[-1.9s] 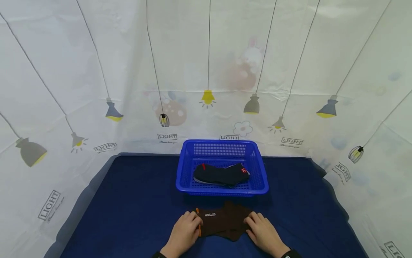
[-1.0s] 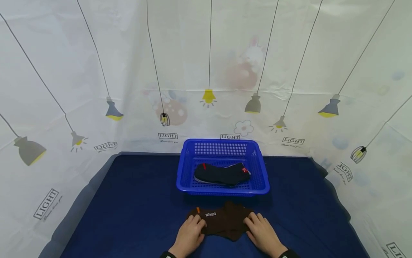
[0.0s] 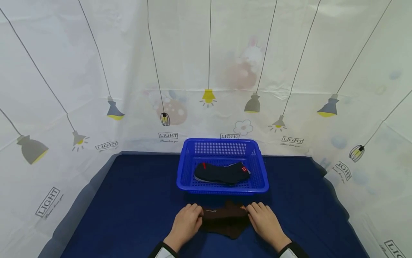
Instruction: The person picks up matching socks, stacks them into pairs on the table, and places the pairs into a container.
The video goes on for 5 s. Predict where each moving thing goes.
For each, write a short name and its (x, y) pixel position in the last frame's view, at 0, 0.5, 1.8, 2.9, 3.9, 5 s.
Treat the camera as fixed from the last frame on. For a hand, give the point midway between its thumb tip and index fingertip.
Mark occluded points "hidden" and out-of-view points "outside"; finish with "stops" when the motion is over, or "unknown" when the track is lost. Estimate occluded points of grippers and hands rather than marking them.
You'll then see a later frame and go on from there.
left hand: (202, 213) (201, 216) (202, 206) (199, 204) (197, 213) (196, 213)
right hand: (247, 209) (248, 213) (242, 203) (241, 201) (243, 209) (246, 209)

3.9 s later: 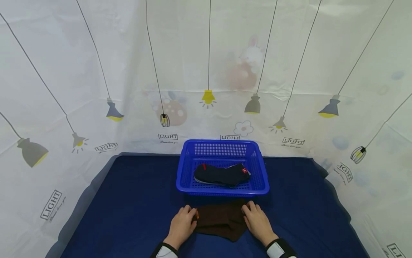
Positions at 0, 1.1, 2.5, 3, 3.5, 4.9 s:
left hand: (197, 215) (196, 214) (206, 223) (205, 223) (205, 227) (190, 214)
right hand: (243, 211) (246, 211) (231, 224) (232, 225) (234, 230) (248, 209)

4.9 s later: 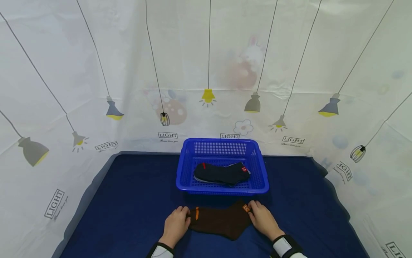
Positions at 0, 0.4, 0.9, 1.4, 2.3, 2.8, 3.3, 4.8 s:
brown sock with orange marks: (220, 221) (221, 220) (220, 220) (220, 220) (220, 220) (221, 220) (220, 220) (224, 199)
left hand: (190, 212) (191, 213) (191, 213) (189, 212) (193, 214) (193, 214) (193, 214) (192, 192)
right hand: (248, 207) (247, 207) (246, 208) (247, 207) (245, 209) (245, 210) (245, 211) (253, 191)

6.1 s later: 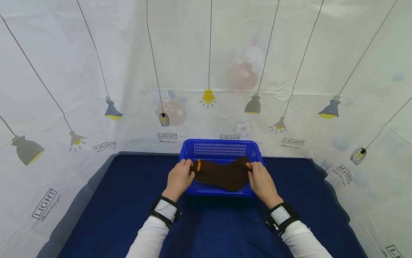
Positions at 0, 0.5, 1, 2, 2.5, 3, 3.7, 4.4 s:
left hand: (193, 167) (195, 165) (198, 158) (201, 157) (202, 157) (202, 160) (200, 162) (202, 169)
right hand: (248, 167) (246, 164) (246, 160) (242, 158) (242, 159) (243, 161) (244, 164) (232, 177)

